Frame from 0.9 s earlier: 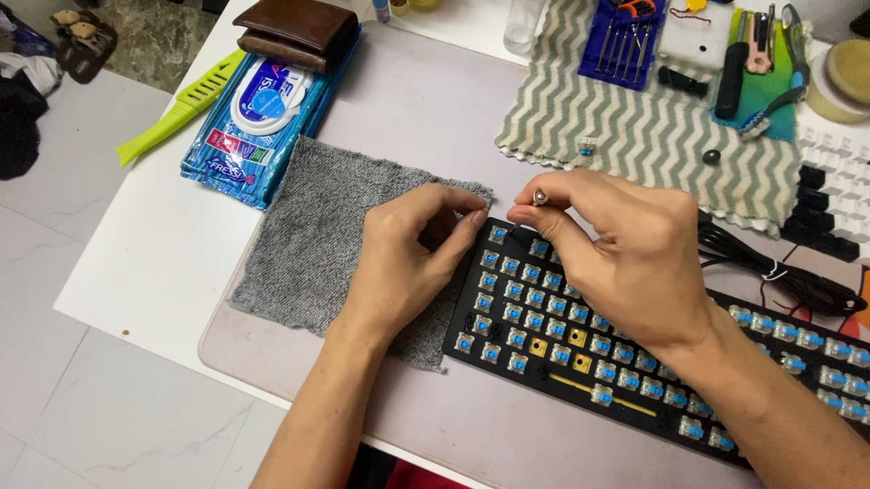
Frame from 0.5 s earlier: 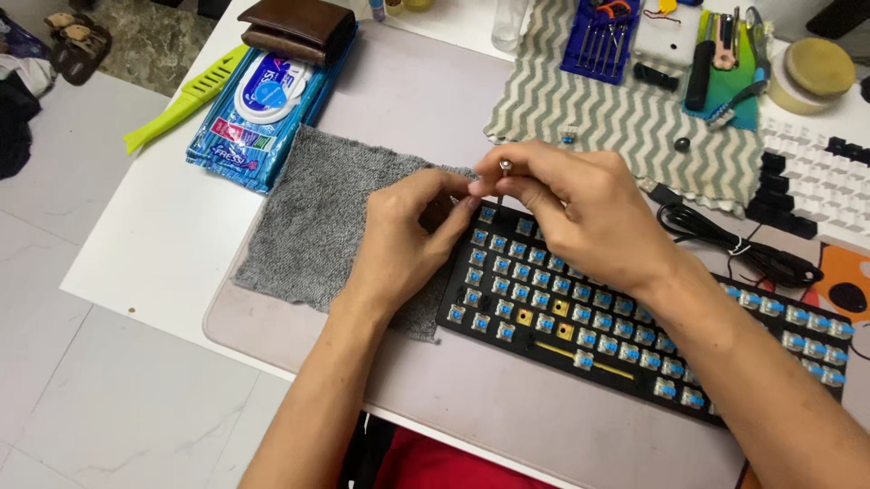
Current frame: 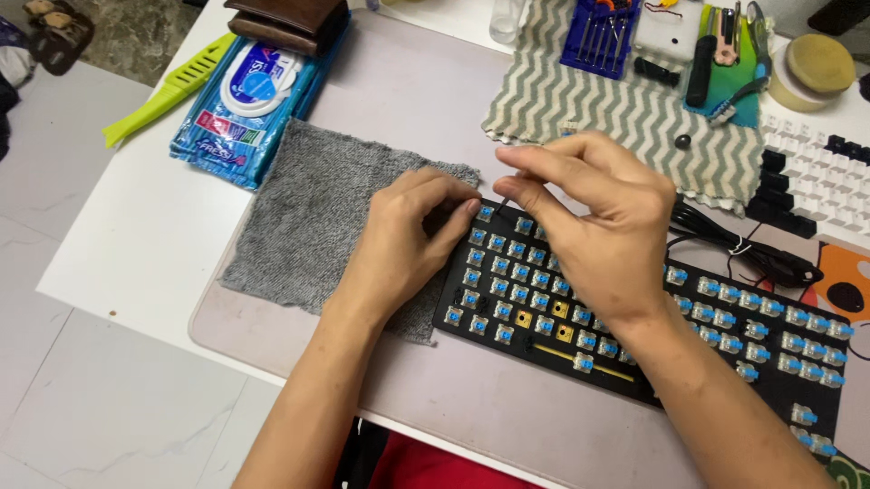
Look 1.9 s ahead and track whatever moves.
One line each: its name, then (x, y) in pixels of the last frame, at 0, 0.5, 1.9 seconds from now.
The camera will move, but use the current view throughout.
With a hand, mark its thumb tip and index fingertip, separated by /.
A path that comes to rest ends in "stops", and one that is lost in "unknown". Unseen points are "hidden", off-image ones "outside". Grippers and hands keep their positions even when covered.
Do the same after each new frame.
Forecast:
small metal precision screwdriver: (513, 190) (517, 170) (655, 208)
left hand: (478, 203)/(477, 203) (477, 203)/(479, 203) (474, 179)/(475, 182)
right hand: (498, 176)/(505, 145) (499, 174)/(509, 138) (645, 213)/(661, 188)

